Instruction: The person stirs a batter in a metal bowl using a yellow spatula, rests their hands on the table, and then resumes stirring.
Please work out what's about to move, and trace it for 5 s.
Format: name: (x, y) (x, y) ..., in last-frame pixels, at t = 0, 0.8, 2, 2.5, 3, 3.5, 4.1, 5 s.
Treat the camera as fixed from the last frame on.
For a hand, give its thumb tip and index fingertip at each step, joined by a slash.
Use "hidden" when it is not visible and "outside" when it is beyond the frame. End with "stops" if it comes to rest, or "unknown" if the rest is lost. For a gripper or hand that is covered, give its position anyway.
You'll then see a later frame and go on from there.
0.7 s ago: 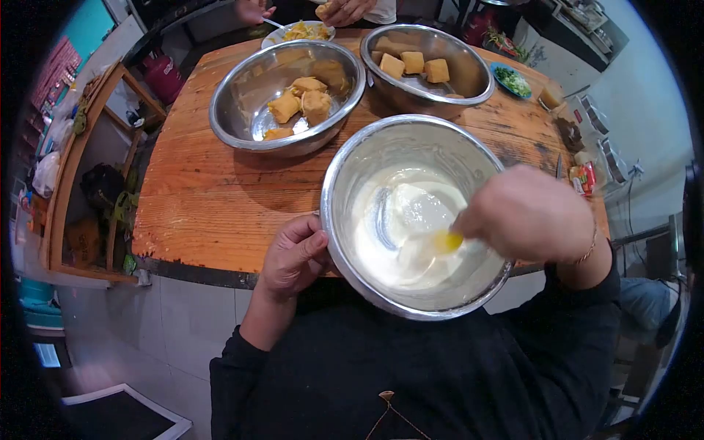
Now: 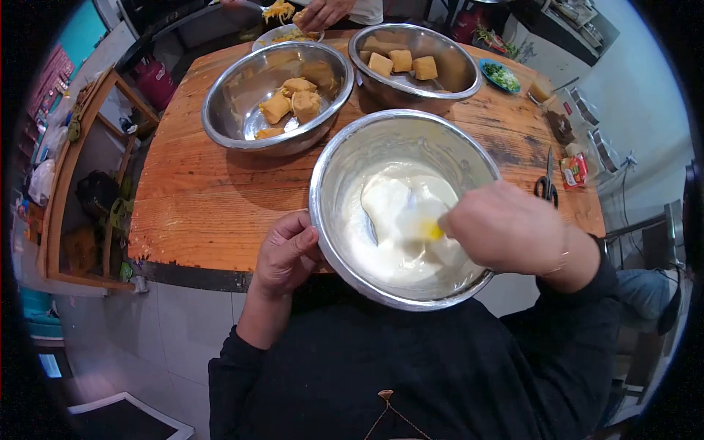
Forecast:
yellow spatula: (432, 229) (433, 234) (432, 251) (469, 176) (525, 176) (479, 202) (477, 202) (467, 209)
right hand: (464, 232)/(464, 230) (463, 217)/(465, 221) (463, 249)/(459, 243) (507, 192)/(507, 174) (545, 198)/(556, 187) (507, 221)/(509, 210) (502, 219)/(505, 209) (502, 217)/(504, 212)

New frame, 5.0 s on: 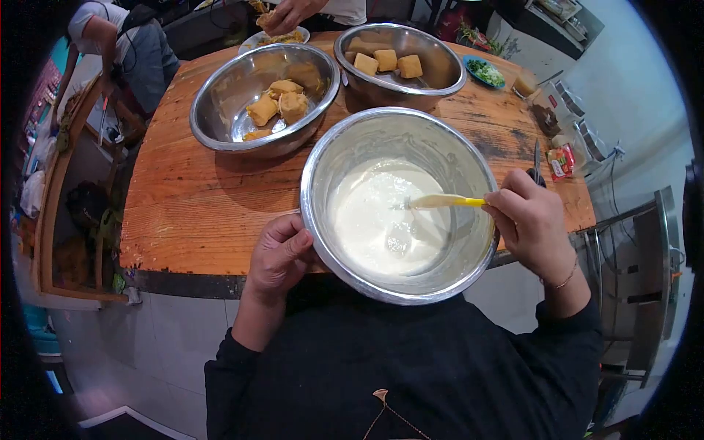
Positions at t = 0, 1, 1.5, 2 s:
yellow spatula: (456, 201) (434, 152) (462, 195) (443, 246)
left hand: (299, 229)/(311, 233) (328, 214)/(336, 215) (326, 211)/(329, 217) (328, 208)/(330, 211)
right hand: (492, 208)/(494, 203) (474, 153)/(480, 154) (489, 174)/(488, 176) (468, 249)/(472, 240)

